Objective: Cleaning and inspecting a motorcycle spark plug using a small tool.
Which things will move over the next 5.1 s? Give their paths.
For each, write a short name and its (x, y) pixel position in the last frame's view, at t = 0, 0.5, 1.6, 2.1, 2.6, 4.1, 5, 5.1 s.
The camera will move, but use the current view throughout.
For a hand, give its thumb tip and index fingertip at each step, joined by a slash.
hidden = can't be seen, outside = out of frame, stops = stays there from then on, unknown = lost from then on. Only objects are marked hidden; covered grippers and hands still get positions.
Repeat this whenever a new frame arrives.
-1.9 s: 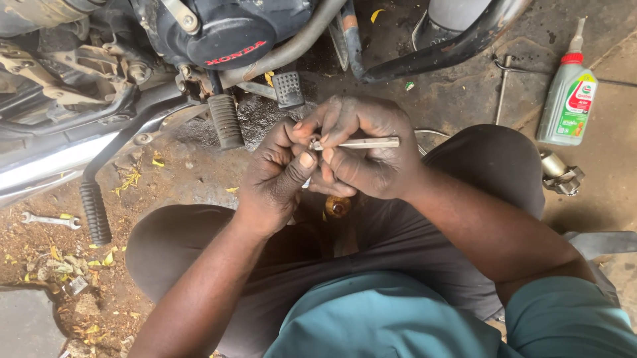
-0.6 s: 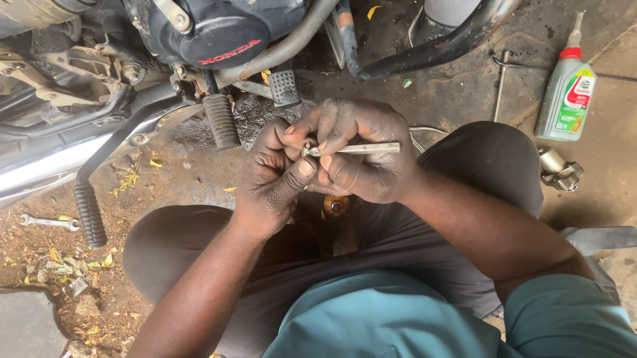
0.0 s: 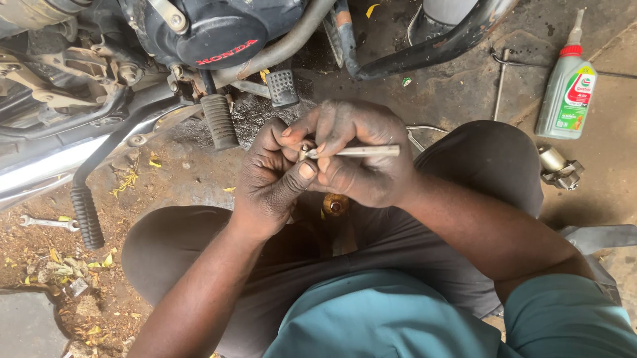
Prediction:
spark plug: (304, 156) (305, 154) (308, 157) (308, 158) (309, 158) (305, 166) stops
slim pointed metal tool: (355, 152) (356, 149) (360, 151) (362, 147) (359, 155) (364, 141) (359, 150) (355, 151)
left hand: (311, 164)/(299, 150) (315, 166)/(300, 150) (317, 167)/(303, 151) (317, 167)/(302, 152) (317, 167)/(303, 152) (304, 156)/(310, 146) (292, 151)/(320, 144) (292, 150)/(320, 143)
right hand: (322, 165)/(338, 158) (317, 167)/(335, 158) (324, 161)/(338, 157) (327, 163)/(340, 156) (326, 164)/(340, 157) (331, 148)/(340, 146) (327, 161)/(333, 154) (325, 162)/(331, 154)

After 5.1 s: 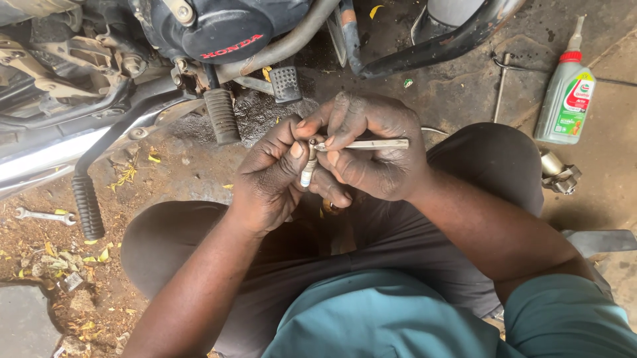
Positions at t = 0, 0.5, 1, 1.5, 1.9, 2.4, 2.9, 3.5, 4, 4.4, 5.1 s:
spark plug: (310, 164) (310, 164) (313, 167) (311, 159) (303, 164) (296, 157) (289, 150) (302, 165) (312, 162) (318, 163) (320, 167)
slim pointed metal tool: (363, 145) (367, 142) (367, 146) (379, 134) (371, 144) (393, 127) (383, 126) (350, 149) (352, 154) (358, 162) (363, 167)
left hand: (299, 144)/(326, 138) (300, 143)/(326, 138) (302, 145)/(327, 144) (299, 139)/(321, 145) (295, 138)/(312, 150) (332, 275)/(352, 289) (287, 135)/(309, 144) (292, 153)/(317, 160) (303, 159)/(326, 165) (317, 166)/(332, 168) (320, 172)/(332, 171)
right hand: (333, 156)/(339, 148) (332, 152)/(342, 148) (337, 153)/(343, 146) (350, 146)/(353, 137) (338, 152)/(343, 148) (358, 130)/(345, 117) (357, 125)/(341, 102) (321, 155)/(316, 144) (319, 166)/(319, 158) (319, 170)/(328, 165) (321, 183)/(330, 174)

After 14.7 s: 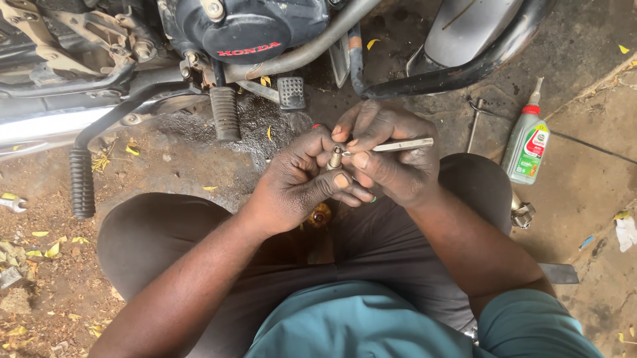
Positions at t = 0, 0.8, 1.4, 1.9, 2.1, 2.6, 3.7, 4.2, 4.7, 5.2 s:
spark plug: (335, 159) (334, 162) (336, 159) (334, 159) (333, 165) (334, 166) (334, 168) (334, 168) (335, 171) (335, 175)
left hand: (345, 172)/(342, 165) (347, 176)/(340, 162) (346, 174)/(342, 161) (340, 169)/(342, 159) (333, 162)/(345, 158) (335, 165)/(356, 160) (332, 163)/(359, 158) (334, 164)/(359, 157) (334, 163)/(360, 160) (327, 155)/(360, 155)

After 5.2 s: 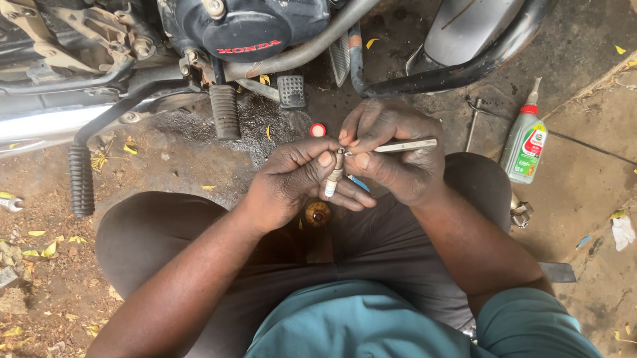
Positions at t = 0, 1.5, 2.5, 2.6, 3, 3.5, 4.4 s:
spark plug: (335, 173) (336, 172) (337, 169) (337, 169) (337, 168) (340, 165) (333, 149)
slim pointed metal tool: (392, 148) (388, 153) (387, 154) (387, 153) (388, 152) (394, 135) (399, 138)
left hand: (328, 153)/(361, 154) (332, 155)/(361, 158) (332, 154)/(362, 153) (333, 154)/(362, 154) (336, 157)/(361, 158) (334, 154)/(362, 160) (331, 151)/(346, 160)
right hand: (357, 159)/(361, 153) (350, 163)/(356, 158) (351, 159)/(360, 158) (351, 159)/(360, 157) (352, 159)/(359, 156) (361, 137)/(360, 135) (367, 138)/(361, 130)

